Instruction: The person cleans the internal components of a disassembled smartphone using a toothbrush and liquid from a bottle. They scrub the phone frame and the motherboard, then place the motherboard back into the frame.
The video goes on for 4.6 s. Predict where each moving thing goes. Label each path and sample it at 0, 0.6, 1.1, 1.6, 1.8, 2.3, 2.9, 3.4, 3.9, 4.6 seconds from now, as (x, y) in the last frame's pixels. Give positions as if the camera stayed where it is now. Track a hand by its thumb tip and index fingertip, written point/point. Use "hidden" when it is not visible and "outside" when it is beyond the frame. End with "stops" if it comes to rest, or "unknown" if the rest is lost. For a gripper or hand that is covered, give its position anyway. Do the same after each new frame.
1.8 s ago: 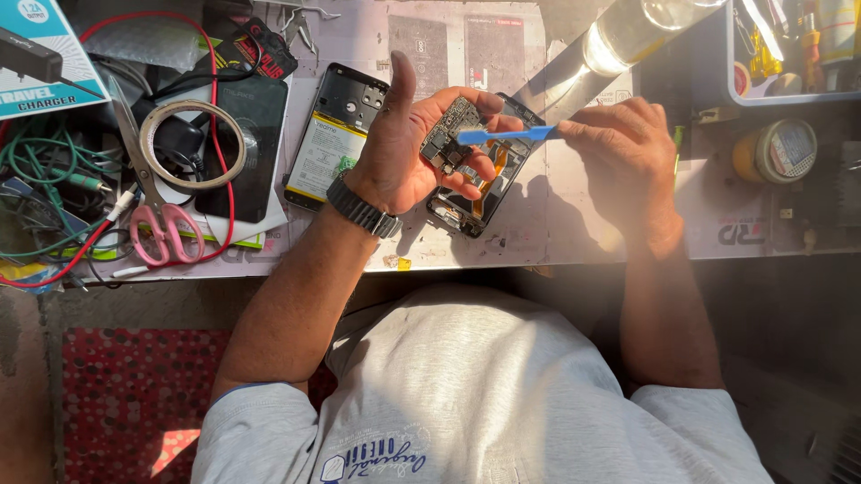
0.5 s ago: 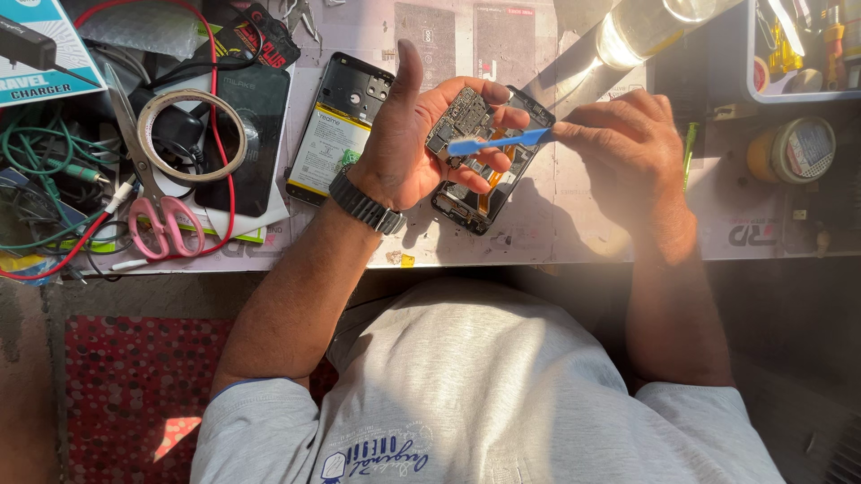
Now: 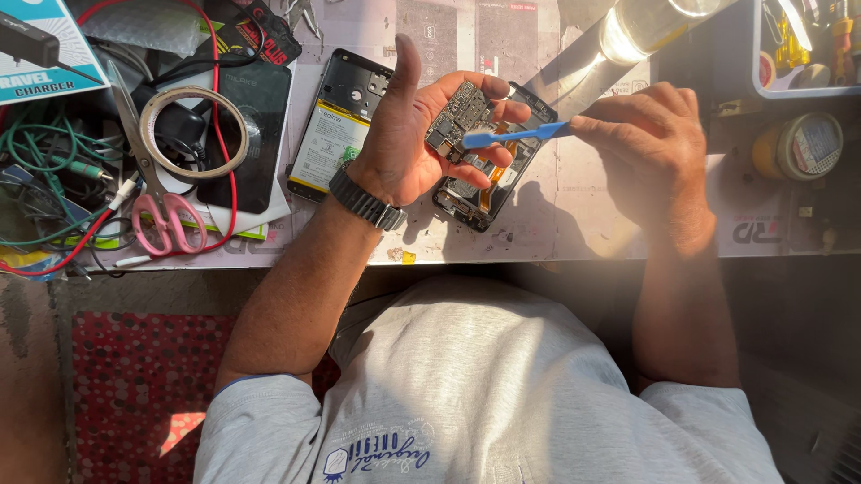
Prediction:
blue toothbrush: (543, 132) (521, 120) (517, 119) (544, 104) (551, 102) (530, 123) (533, 120) (545, 121) (534, 137) (545, 111)
right hand: (591, 126)/(583, 123) (571, 119)/(560, 110) (565, 117)/(555, 107) (579, 115)/(571, 101) (578, 119)/(572, 102) (573, 135)/(560, 121) (561, 135)/(553, 120) (577, 130)/(570, 117) (572, 139)/(560, 135) (581, 119)/(573, 113)

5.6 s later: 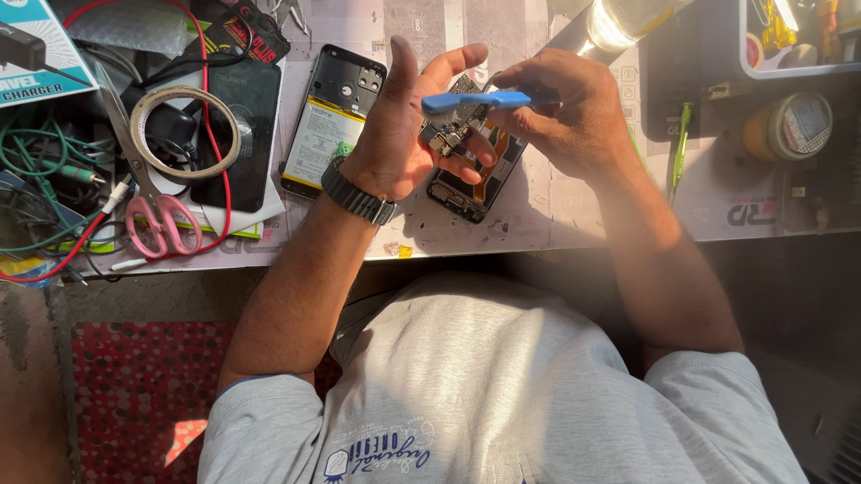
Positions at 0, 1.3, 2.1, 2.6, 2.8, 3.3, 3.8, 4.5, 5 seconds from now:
blue toothbrush: (506, 98) (561, 178) (591, 164) (591, 164) (591, 164) (591, 164) (591, 164) hidden hidden
phone motherboard: (453, 117) (427, 110) (431, 119) (422, 109) (426, 110) (431, 110) (438, 114) stops
clear spray bottle: (638, 16) (638, 16) outside (644, 47) (577, 214) (530, 205) (517, 201) (535, 164) (537, 175)
left hand: (386, 53)/(482, 53) (368, 36)/(470, 57) (399, 41)/(474, 71) (386, 41)/(459, 66) (388, 37)/(467, 65) (403, 38)/(475, 71) (409, 41)/(486, 83) stops
right hand: (496, 116)/(502, 85) (547, 172)/(560, 145) outside (600, 74)/outside (629, 223)/(610, 42) (498, 222)/(511, 124) (484, 210)/(497, 111) (504, 175)/(520, 73) (503, 192)/(515, 91)

